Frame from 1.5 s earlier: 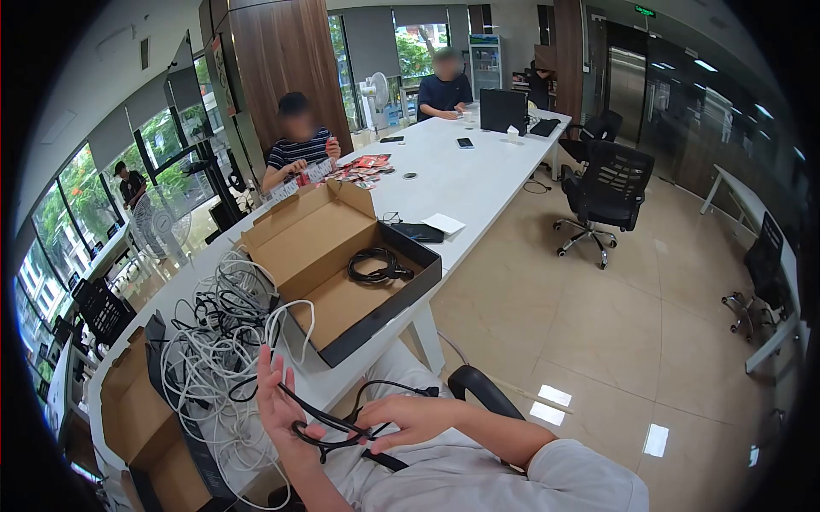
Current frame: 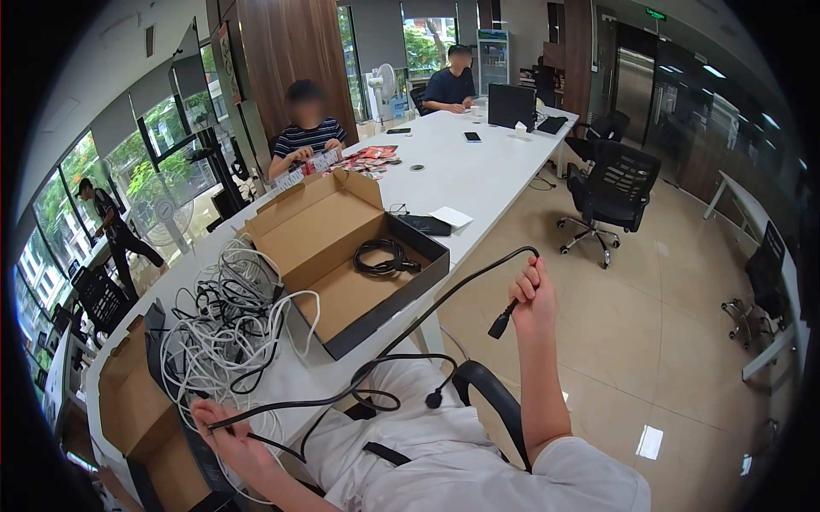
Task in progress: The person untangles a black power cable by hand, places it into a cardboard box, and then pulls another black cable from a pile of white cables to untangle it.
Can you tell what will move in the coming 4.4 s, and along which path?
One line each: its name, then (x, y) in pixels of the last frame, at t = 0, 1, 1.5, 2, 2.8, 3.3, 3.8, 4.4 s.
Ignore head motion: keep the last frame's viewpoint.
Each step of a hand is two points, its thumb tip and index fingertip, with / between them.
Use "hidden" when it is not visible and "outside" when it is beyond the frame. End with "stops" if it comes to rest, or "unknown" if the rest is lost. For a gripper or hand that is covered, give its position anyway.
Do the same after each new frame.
black power cable: (365, 378) (351, 412) (343, 409) (348, 354) (417, 334) (413, 340) (387, 378) (352, 383)
left hand: (197, 410)/(202, 398) (229, 390)/(230, 390) (246, 379)/(248, 381) (276, 381)/(273, 374) (430, 420)/(439, 396) (401, 378)/(413, 372) (404, 396)/(417, 382) (354, 360)/(386, 365)
right hand: (541, 260)/(532, 260) (423, 336)/(420, 319) (397, 453)/(367, 442) (438, 330)/(412, 340) (518, 293)/(497, 287) (474, 284)/(451, 267) (421, 311)/(405, 304) (379, 338)/(365, 329)

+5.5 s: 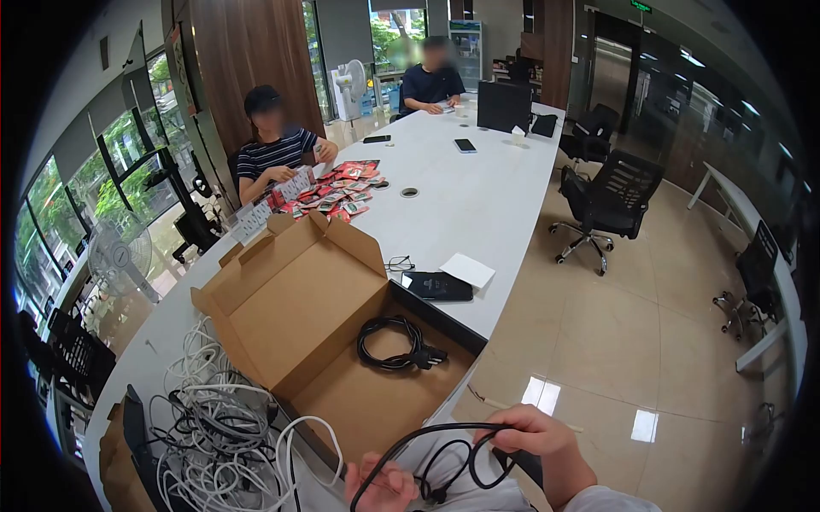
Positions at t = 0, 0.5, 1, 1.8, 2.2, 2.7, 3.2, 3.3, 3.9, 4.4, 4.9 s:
black power cable: (436, 454) (482, 433) (467, 438) (447, 436) (454, 439) (451, 437) (436, 434) (432, 433) (409, 426) stops
left hand: (352, 468)/(381, 461) (454, 461)/(459, 437) (422, 477)/(447, 443) (413, 465)/(444, 465) (431, 465)/(444, 467) (425, 451)/(435, 458) (393, 449)/(409, 458) (387, 448)/(405, 457) (358, 438)/(385, 456) (358, 435)/(385, 452) (362, 432)/(391, 446)
right hand: (499, 436)/(477, 440) (544, 412)/(525, 403) (494, 423)/(473, 416) (465, 413)/(444, 402) (478, 408)/(451, 406) (480, 403)/(453, 407) (466, 414)/(437, 411) (461, 416)/(434, 410) (438, 441)/(420, 424) (437, 445)/(416, 429) (441, 439)/(422, 428)

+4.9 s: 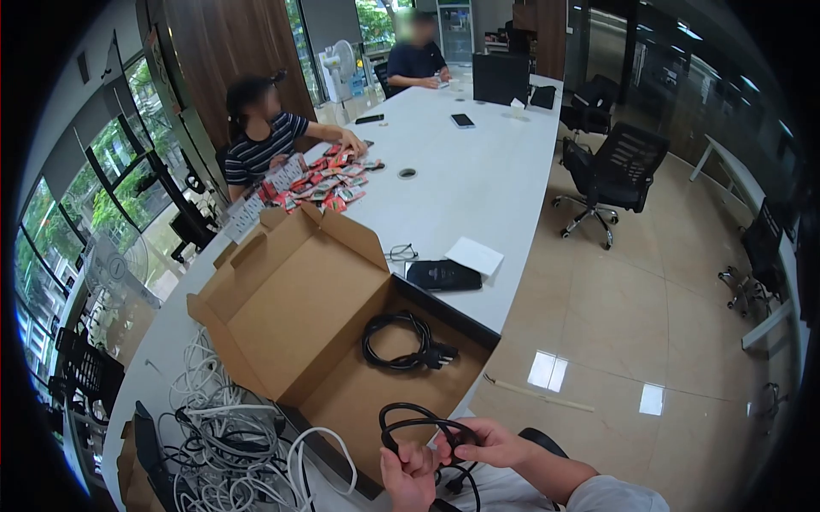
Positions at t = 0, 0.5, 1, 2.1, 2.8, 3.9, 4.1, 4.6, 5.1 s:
black power cable: (425, 435) (436, 430) (456, 452) outside hidden outside outside hidden outside
left hand: (374, 449)/(405, 460) (385, 443)/(416, 454) (420, 465)/(398, 423) outside unknown
right hand: (458, 454)/(437, 442) (476, 435)/(450, 444) (480, 444)/(472, 464) outside outside outside outside outside outside

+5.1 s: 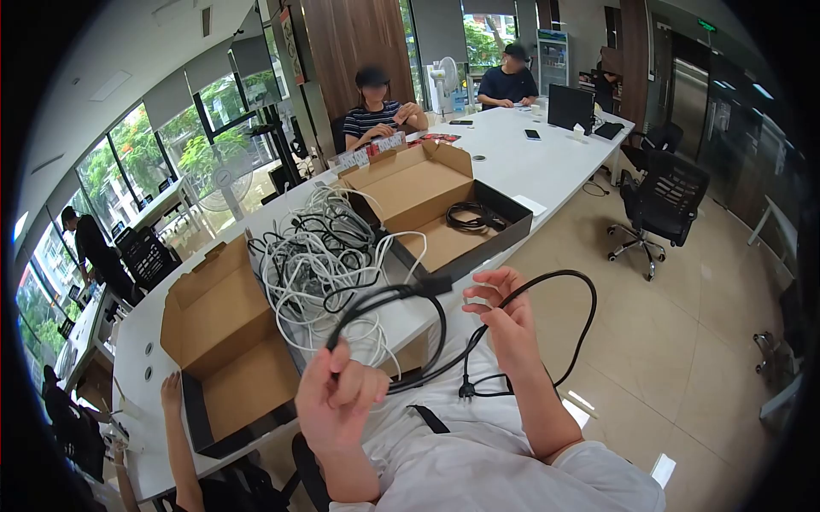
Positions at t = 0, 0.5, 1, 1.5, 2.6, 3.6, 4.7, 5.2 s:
black power cable: (423, 333) (438, 323) (445, 313) (446, 344) (320, 438) (229, 399) (456, 369) (433, 335)
left hand: (317, 348)/(336, 369) (380, 310)/(381, 327) (397, 290)/(411, 311) (410, 344)/(418, 340) (269, 450)/(294, 451) (190, 433)/(204, 435) (413, 340)/(415, 359) (416, 320)/(409, 299)
right hand: (485, 315)/(488, 278) (469, 313)/(434, 301) (436, 310)/(431, 287) (448, 329)/(432, 304) (304, 433)/(285, 417) (354, 354)/(322, 364) (461, 341)/(431, 341) (436, 345)/(431, 344)

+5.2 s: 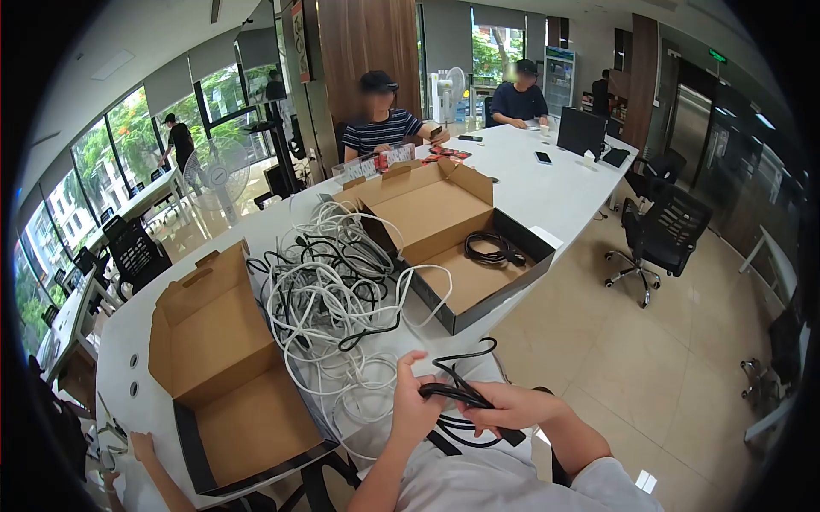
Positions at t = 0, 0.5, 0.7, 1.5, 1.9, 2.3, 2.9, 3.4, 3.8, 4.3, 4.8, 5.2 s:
black power cable: (464, 403) (477, 410) (483, 415) (486, 403) (476, 404) (472, 388) (464, 393) (465, 390) (484, 386) (464, 388) (456, 396) (426, 432)
left hand: (444, 384)/(436, 361) (448, 393)/(449, 369) (448, 406)/(454, 374) (455, 408)/(455, 402) (438, 408)/(448, 425) (448, 405)/(442, 374) (422, 392)/(439, 388) (450, 401)/(441, 372) (421, 384)/(454, 368) (437, 396)/(450, 378) (424, 399)/(433, 395) (392, 431)/(404, 429)
right hand: (469, 416)/(462, 413) (482, 431)/(469, 425) (490, 438)/(477, 432) (494, 407)/(483, 406) (484, 388)/(479, 387) (487, 373)/(479, 370) (483, 378)/(476, 379) (491, 371)/(481, 379) (518, 361)/(508, 372) (482, 365)/(479, 365) (474, 381)/(465, 377) (460, 383)/(444, 414)

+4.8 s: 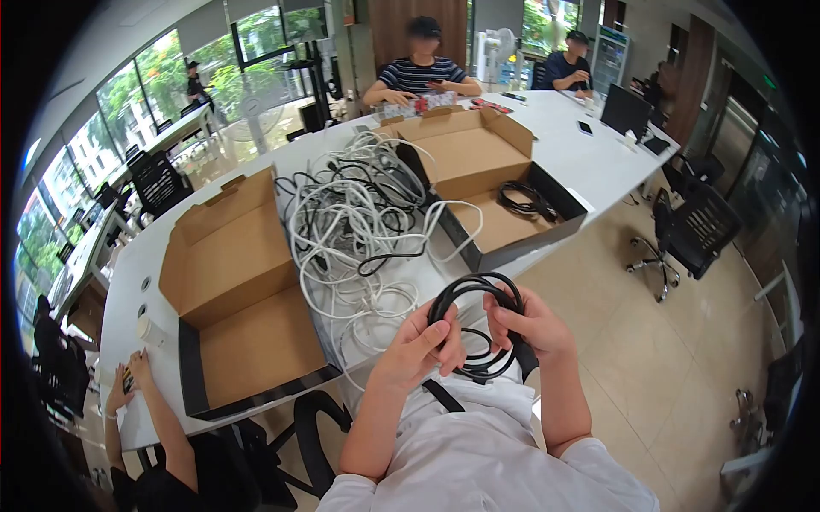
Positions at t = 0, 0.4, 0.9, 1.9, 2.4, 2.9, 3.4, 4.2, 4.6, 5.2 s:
black power cable: (477, 325) (441, 359) (413, 417) (251, 396) (310, 377) (284, 377) (256, 360) (223, 447) (209, 477) (239, 413)
white cable: hidden hidden hidden hidden (310, 417) (369, 385) (404, 373) (333, 432) (298, 458) (312, 454)
left hand: (444, 321)/(453, 320) (405, 351)/(418, 353) (375, 445)/(388, 444) (220, 431)/(246, 437) (258, 391)/(288, 407) (228, 402)/(252, 415) (199, 382)/(218, 398) (190, 479)/(216, 486) outside (187, 467)/(210, 474)
right hand: (498, 312)/(488, 308) (485, 309)/(462, 342) (437, 340)/(447, 377) (323, 402)/(309, 409) (387, 339)/(373, 363) (435, 347)/(436, 361) (462, 346)/(462, 351) (334, 275)/(311, 283) (345, 379)/(319, 371) (356, 266)/(343, 257)

